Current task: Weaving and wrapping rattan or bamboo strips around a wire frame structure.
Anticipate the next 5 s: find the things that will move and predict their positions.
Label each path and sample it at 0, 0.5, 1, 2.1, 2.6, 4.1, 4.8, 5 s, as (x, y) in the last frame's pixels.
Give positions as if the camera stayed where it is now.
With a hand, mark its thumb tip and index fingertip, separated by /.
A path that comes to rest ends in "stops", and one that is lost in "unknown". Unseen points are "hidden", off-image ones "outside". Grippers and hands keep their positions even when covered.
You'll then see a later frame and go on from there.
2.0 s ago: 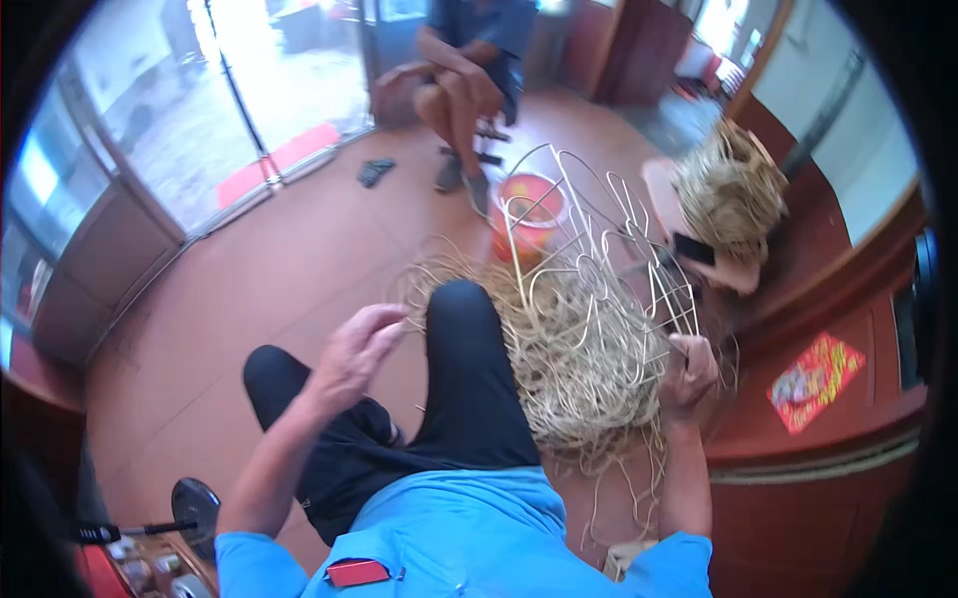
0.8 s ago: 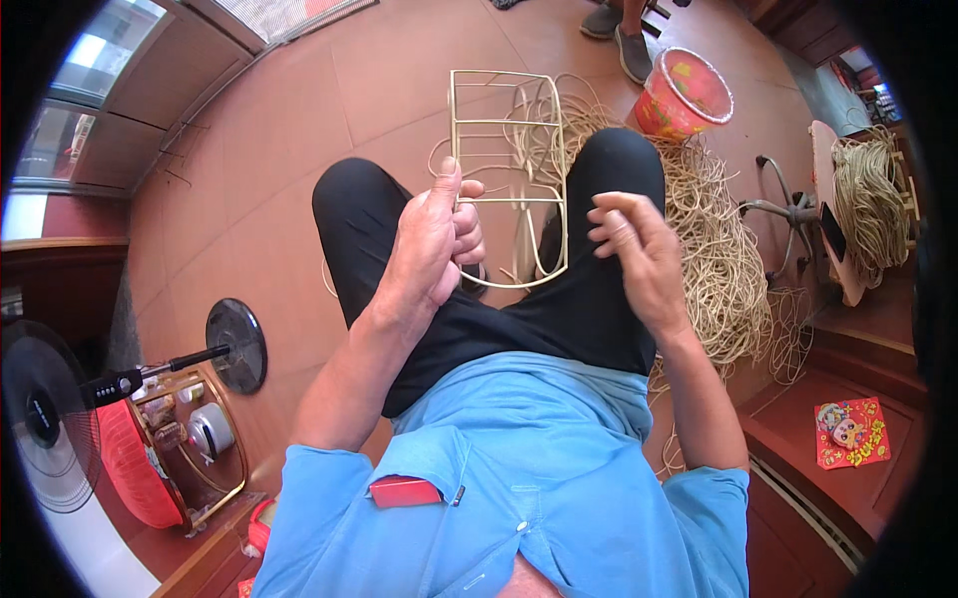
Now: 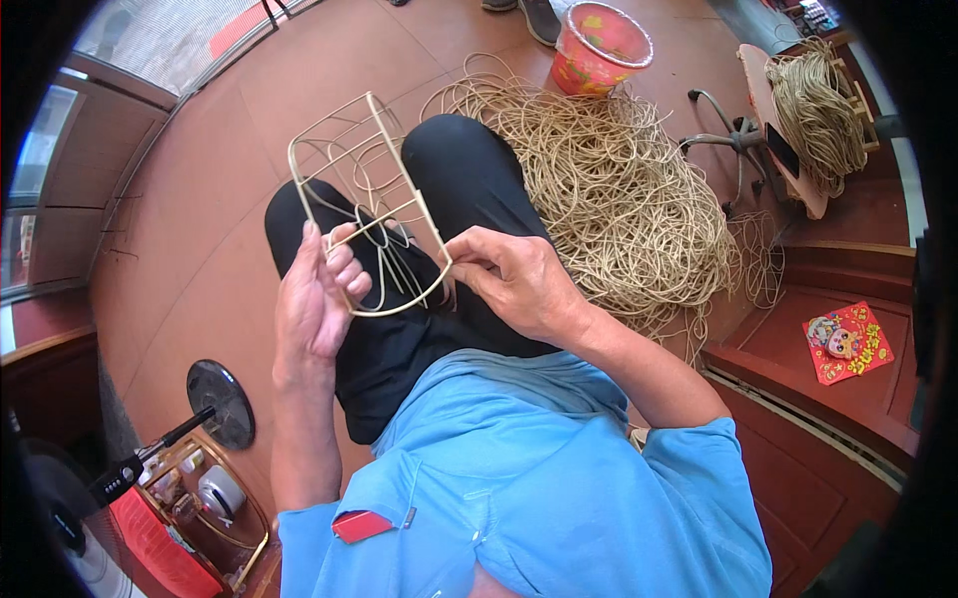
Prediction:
wire basket frame: (368, 206) (359, 231) (358, 228) (367, 212) stops
long rattan strand: hidden hidden hidden (339, 228) (337, 207) (328, 252) (338, 303) (335, 305)
left hand: (308, 220)/(349, 222) (269, 271)/(304, 270) (263, 273)/(303, 274) (223, 321)/(217, 342) (139, 366)/(146, 379) (175, 302)/(188, 302) (454, 269)/(452, 252) (440, 263)/(441, 250)
right hand: (460, 264)/(452, 247) (563, 198)/(557, 182) (540, 200)/(542, 183) (669, 88)/(659, 74) (732, 90)/(730, 92) (533, 225)/(524, 213) (494, 257)/(484, 242) (484, 254)/(477, 242)

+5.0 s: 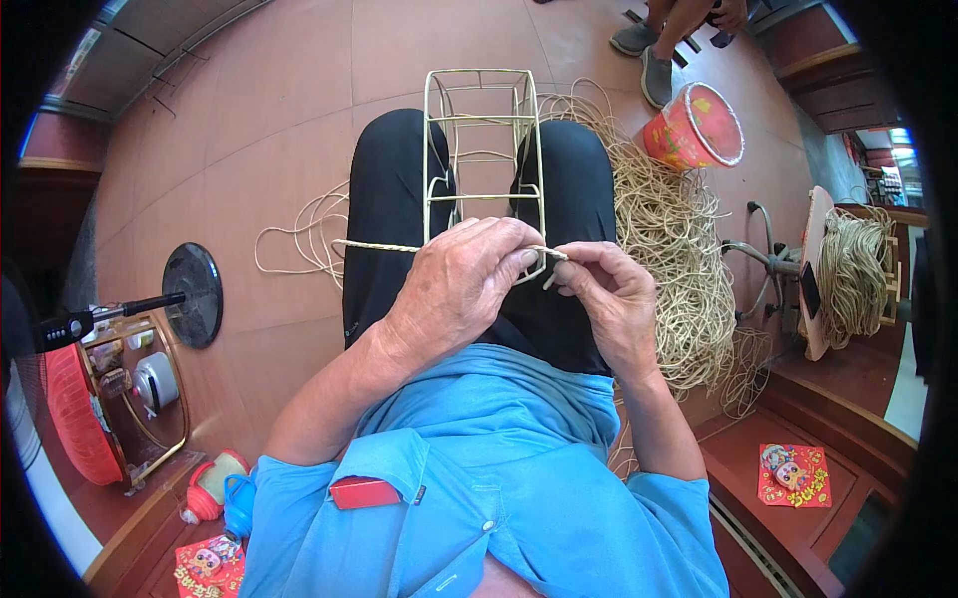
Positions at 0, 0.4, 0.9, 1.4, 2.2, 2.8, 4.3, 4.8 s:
long rattan strand: (397, 247) (400, 244) (394, 248) (356, 235) (387, 256) (405, 253) (405, 335) (323, 361)
left hand: (526, 256)/(530, 244) (521, 259)/(522, 247) (521, 266)/(522, 251) (477, 269)/(476, 260) (460, 292)/(473, 283) (493, 314)/(497, 303) (341, 383)/(328, 381) (142, 460)/(140, 456)
right hand: (561, 266)/(557, 252) (556, 259)/(552, 251) (567, 265)/(559, 251) (539, 262)/(556, 254) (542, 260)/(569, 251) (540, 258)/(570, 249) (540, 277)/(542, 266) (533, 277)/(537, 268)

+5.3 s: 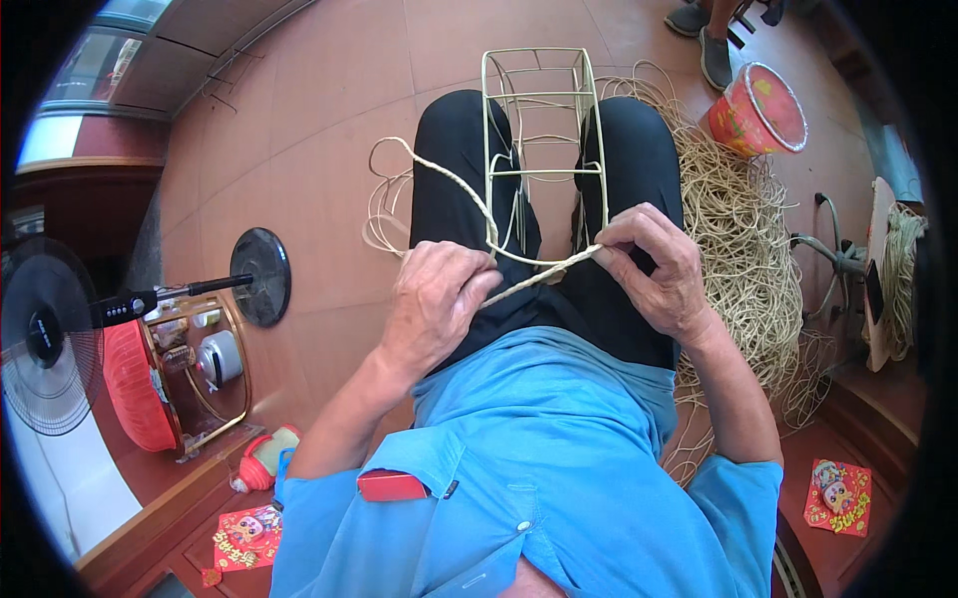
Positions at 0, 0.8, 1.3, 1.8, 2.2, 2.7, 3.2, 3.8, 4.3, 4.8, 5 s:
long rattan strand: (482, 209) (418, 279) (466, 259) (475, 251) (488, 254) (489, 308) (394, 347) (506, 298) (416, 288) (486, 301) (478, 304)
left hand: (482, 277)/(478, 256) (175, 332)/(172, 328) (563, 334)/(567, 253) (588, 288)/(584, 275) (601, 321)/(579, 329) (452, 336)/(440, 347) (232, 417)/(227, 419) (483, 305)/(476, 287) (296, 325)/(290, 322) (465, 259)/(458, 248) (438, 258)/(423, 262)
right hand: (602, 253)/(605, 242) (592, 243)/(597, 231) (618, 259)/(602, 234) (611, 262)/(601, 241) (604, 269)/(599, 247) (594, 270)/(599, 253) stops

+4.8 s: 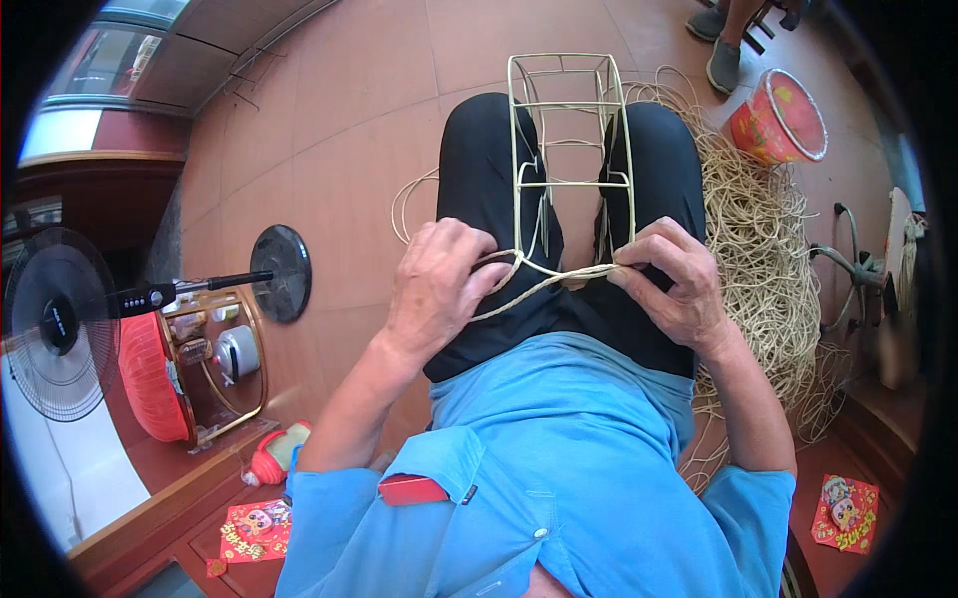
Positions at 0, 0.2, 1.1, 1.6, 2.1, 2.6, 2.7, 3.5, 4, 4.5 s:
long rattan strand: (509, 303) (500, 306) (523, 288) (571, 217) (506, 201) (514, 235) (515, 233) (470, 297) (444, 308) (491, 280)
left hand: (488, 261)/(482, 250) (461, 259)/(446, 262) (472, 291)/(462, 261) (535, 200)/(527, 191) (575, 325)/(581, 288) (618, 315)/(593, 327) (621, 318)/(596, 331) (388, 322)/(376, 329) (258, 310)/(256, 303) (434, 296)/(432, 292)

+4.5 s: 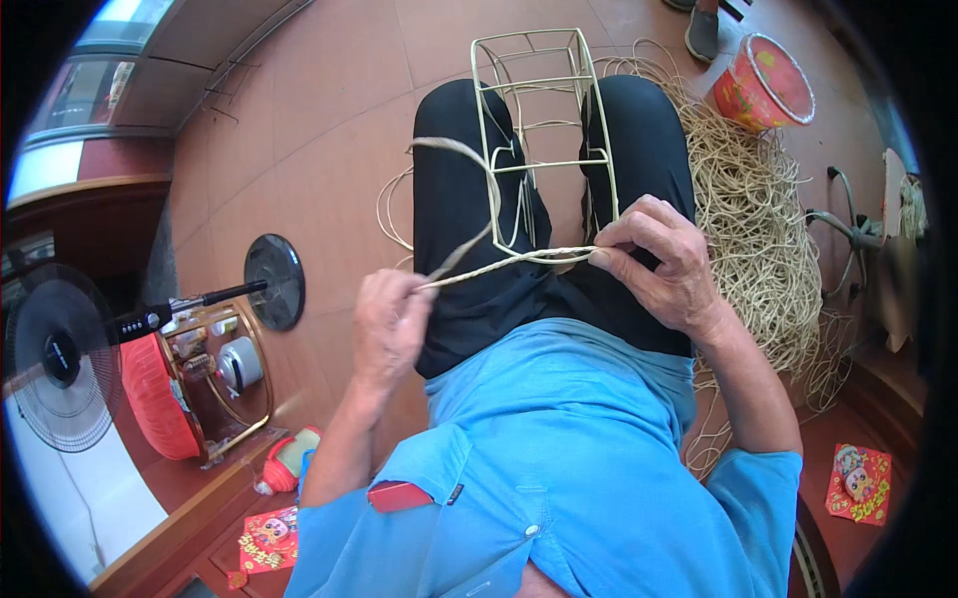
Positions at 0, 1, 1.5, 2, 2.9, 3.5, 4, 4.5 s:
long rattan strand: (472, 274) (464, 266) (474, 247) (494, 247) (392, 285) (489, 206) (410, 272) (424, 303)
left hand: (420, 294)/(417, 291) (515, 330)/(528, 291) (574, 306)/(585, 259) (590, 340)/(581, 345) (174, 332)/(177, 342) (467, 258)/(464, 230) (275, 309)/(279, 316) (216, 361)/(215, 352)
right hand: (596, 257)/(609, 246) (593, 253)/(592, 240) (599, 257)/(598, 245) (601, 274)/(595, 249) (576, 265)/(600, 254) (582, 259)/(602, 251) (585, 252)/(595, 231) (584, 257)/(584, 244)

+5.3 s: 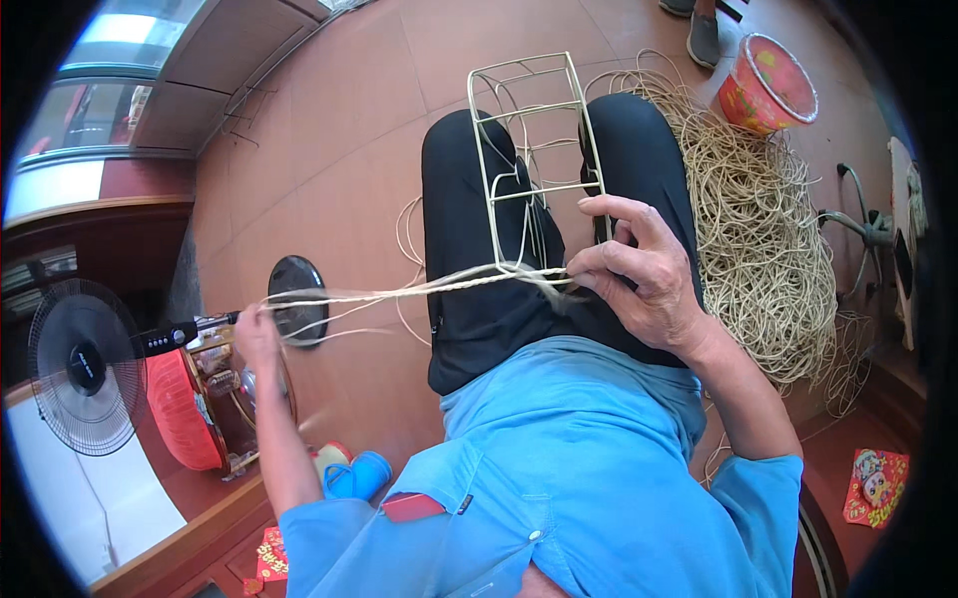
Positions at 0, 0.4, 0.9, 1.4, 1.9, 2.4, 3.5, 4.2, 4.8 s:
long rattan strand: (419, 290) (472, 272) (484, 275) (487, 273) (495, 262) (483, 258) (503, 270) (505, 273) (499, 265)
left hand: (269, 306)/(267, 308) (367, 317)/(375, 298) (556, 322)/(569, 280) (556, 323)/(571, 287) (577, 349)/(562, 343) (589, 352)/(575, 341) (611, 363)/(609, 355) (624, 366)/(617, 357) (581, 369)/(577, 366)
right hand: (585, 278)/(585, 267) (584, 280)/(589, 269) (586, 278)/(596, 269) (586, 278)/(599, 271) (598, 279)/(594, 264) (585, 293)/(586, 259) (589, 301)/(588, 258) (592, 281)/(594, 269) (591, 296)/(599, 276)

